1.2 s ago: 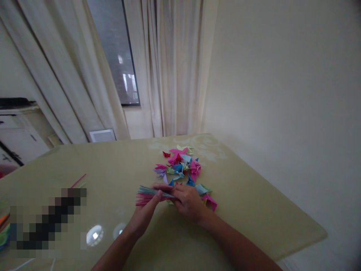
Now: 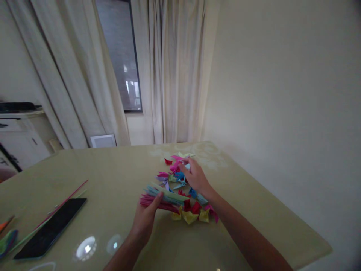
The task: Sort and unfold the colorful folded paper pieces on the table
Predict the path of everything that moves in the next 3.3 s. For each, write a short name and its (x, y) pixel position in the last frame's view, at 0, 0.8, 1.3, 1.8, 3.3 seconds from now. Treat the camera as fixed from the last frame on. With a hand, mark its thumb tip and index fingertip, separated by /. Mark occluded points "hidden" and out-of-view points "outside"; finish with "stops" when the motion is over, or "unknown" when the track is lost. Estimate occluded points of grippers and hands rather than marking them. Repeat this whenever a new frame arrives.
light blue paper airplane: hidden hidden hidden (190, 206) (204, 202)
light green paper airplane: hidden hidden (185, 192) hidden (196, 185)
left hand: (162, 192)/(163, 189) (155, 187)/(153, 183) (160, 190)/(160, 190) (155, 187)/(157, 185) (163, 192)/(160, 192)
right hand: (179, 167)/(180, 164) (172, 171)/(171, 169) (178, 194)/(178, 189) (177, 174)/(178, 170) (191, 172)/(191, 173)

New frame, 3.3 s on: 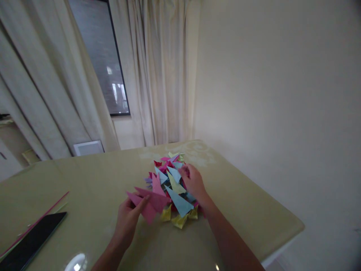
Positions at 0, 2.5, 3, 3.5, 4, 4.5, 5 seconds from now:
light green paper pinwheel: hidden (141, 174) (148, 176) (133, 193) (133, 193) hidden hidden
magenta paper pinwheel: hidden (138, 188) (142, 200) (147, 212) (161, 189) (171, 171) (171, 171)
purple paper airplane: hidden hidden hidden hidden (127, 203) (125, 215) (125, 215)
light blue paper airplane: (180, 202) (180, 202) (162, 182) (144, 192) (117, 206) (117, 206) (145, 211)
pile of colorful origami: (174, 190) (166, 191) (163, 191) (155, 195) (155, 184) (156, 183) (146, 188)
left hand: (150, 195)/(148, 195) (164, 200)/(166, 188) (154, 191)/(152, 182) (147, 249)/(147, 208) (176, 207)/(182, 188) (138, 187)/(140, 174) unknown
right hand: (178, 171)/(179, 172) (162, 169)/(162, 163) (177, 213)/(176, 179) (157, 183)/(156, 170) (166, 215)/(163, 184) (140, 253)/(129, 237) (182, 187)/(181, 167)

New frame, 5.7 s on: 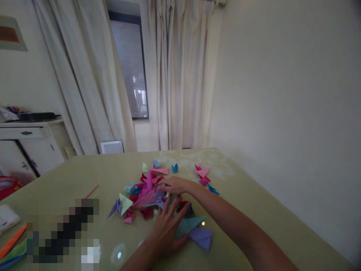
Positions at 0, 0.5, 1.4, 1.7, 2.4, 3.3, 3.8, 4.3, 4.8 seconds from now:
light green paper pinwheel: hidden (176, 188) (176, 188) (176, 188) (176, 188) hidden hidden (185, 190) (194, 188)
magenta paper pinwheel: (148, 185) (145, 185) (140, 186) (140, 186) (144, 181) (145, 187) (154, 182) (152, 189) (152, 189)
purple paper airplane: (201, 237) (185, 202) (188, 184) (188, 184) (169, 187) hidden hidden hidden (178, 186)
light blue paper airplane: (190, 224) (173, 190) (173, 190) (173, 190) (173, 190) hidden hidden hidden hidden
red paper airplane: hidden hidden hidden hidden hidden hidden hidden (178, 187) (190, 178)
pile of colorful origami: (153, 196) (155, 191) (152, 188) (151, 184) (149, 194) (151, 204) (150, 196) (146, 200) (141, 200)
right hand: (159, 189)/(157, 187) (183, 226)/(178, 205) (192, 181)/(191, 169) (200, 182)/(203, 169) (148, 175)/(149, 174) (170, 220)/(167, 188) (157, 199)/(153, 187) (184, 192)/(182, 187) (195, 183)/(193, 183)

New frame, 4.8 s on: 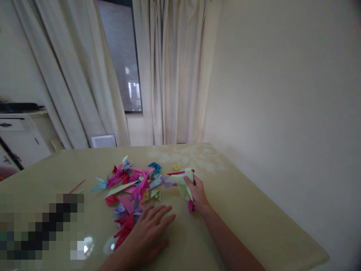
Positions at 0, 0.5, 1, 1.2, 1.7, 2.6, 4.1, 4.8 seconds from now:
light green paper pinwheel: (183, 182) (179, 186) (172, 192) (169, 196) (169, 193) (165, 197) (145, 182) (162, 183)
purple paper airplane: (166, 181) (158, 180) (153, 179) (150, 184) (151, 179) (152, 174) (194, 170) (193, 170)
light blue paper airplane: hidden hidden hidden hidden (181, 190) (176, 212) stops
red paper airplane: (179, 172) (181, 176) (177, 176) (175, 176) (171, 175) (184, 175) (182, 186) (182, 186)
left hand: (162, 237)/(175, 218) (173, 190)/(174, 190) (167, 192)/(169, 188) (167, 191)/(167, 195) (164, 191)/(164, 193) (162, 189)/(162, 189) (141, 181)/(137, 182) (159, 191)/(161, 177)
right hand: (184, 177)/(183, 178) (182, 180)/(182, 178) (180, 182)/(182, 181) (176, 186)/(179, 185) (183, 180)/(186, 181) (188, 178)/(191, 179) (195, 174)/(198, 176) (194, 174)/(196, 176)

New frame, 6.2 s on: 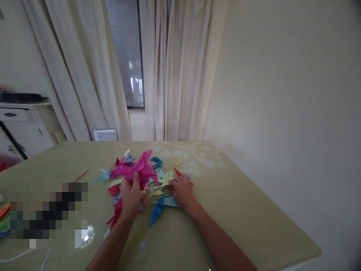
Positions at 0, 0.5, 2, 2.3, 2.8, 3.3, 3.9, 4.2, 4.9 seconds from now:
light green paper pinwheel: (166, 179) (191, 166) (172, 185) (170, 188) (171, 186) (192, 150) (192, 155) stops
magenta paper pinwheel: (139, 169) (151, 171) (161, 185) (165, 180) (171, 179) (191, 156) stops
purple paper airplane: hidden hidden hidden (190, 178) (190, 178) (190, 178) (188, 182) (190, 180) (176, 192)
light blue paper airplane: (171, 202) (171, 202) (171, 202) (171, 202) (171, 202) (171, 202) (175, 200) (166, 188) (170, 200)
left hand: (139, 170)/(137, 177) (152, 174)/(148, 180) (170, 188)/(173, 183) (170, 187)/(172, 182) (170, 186)/(170, 186) (157, 177)/(157, 176) (167, 204)/(176, 196) (164, 190)/(170, 190) (168, 185)/(161, 176)
right hand: (170, 186)/(168, 184) (194, 166)/(192, 169) (175, 180)/(174, 178) (173, 184)/(173, 181) (173, 183)/(181, 179) (192, 149)/(198, 149) (193, 171)/(197, 169) (186, 183)/(190, 174) (171, 184)/(173, 183)

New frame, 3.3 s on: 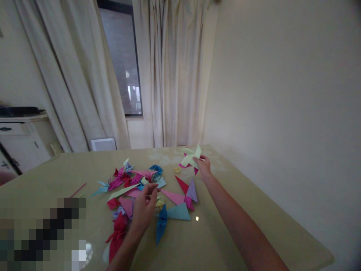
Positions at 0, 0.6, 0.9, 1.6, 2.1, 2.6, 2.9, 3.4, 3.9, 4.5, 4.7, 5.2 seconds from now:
purple paper airplane: (192, 191) (190, 191) (191, 189) (177, 204) (170, 206) (170, 212) (164, 207) (160, 209) (161, 211) (161, 203) (168, 208) (163, 211)
light blue paper airplane: (179, 213) (180, 213) (168, 197) (170, 213) (171, 186) hidden hidden hidden hidden hidden hidden hidden
red paper airplane: (183, 185) (183, 185) (183, 185) (183, 185) (183, 185) (183, 185) (183, 185) (188, 188) (192, 190) (183, 211) (187, 211) hidden
left hand: (157, 187)/(157, 186) (168, 215)/(178, 206) (166, 201)/(171, 200) (169, 195)/(161, 186) (169, 194)/(169, 187) (173, 195)/(173, 192) (161, 189)/(160, 188) (154, 186)/(161, 189) (157, 187)/(161, 193) (158, 187)/(167, 193) (176, 198)/(175, 196) (159, 188)/(167, 193)
right hand: (192, 155)/(198, 155) (194, 178)/(198, 176) (187, 191)/(191, 181) (172, 194)/(174, 192) (171, 194)/(170, 193) (168, 198)/(169, 194) (187, 184)/(189, 181) (188, 195)/(190, 192) (191, 196)/(190, 192) (181, 201)/(177, 194) (179, 197)/(178, 193) (190, 182)/(186, 180)

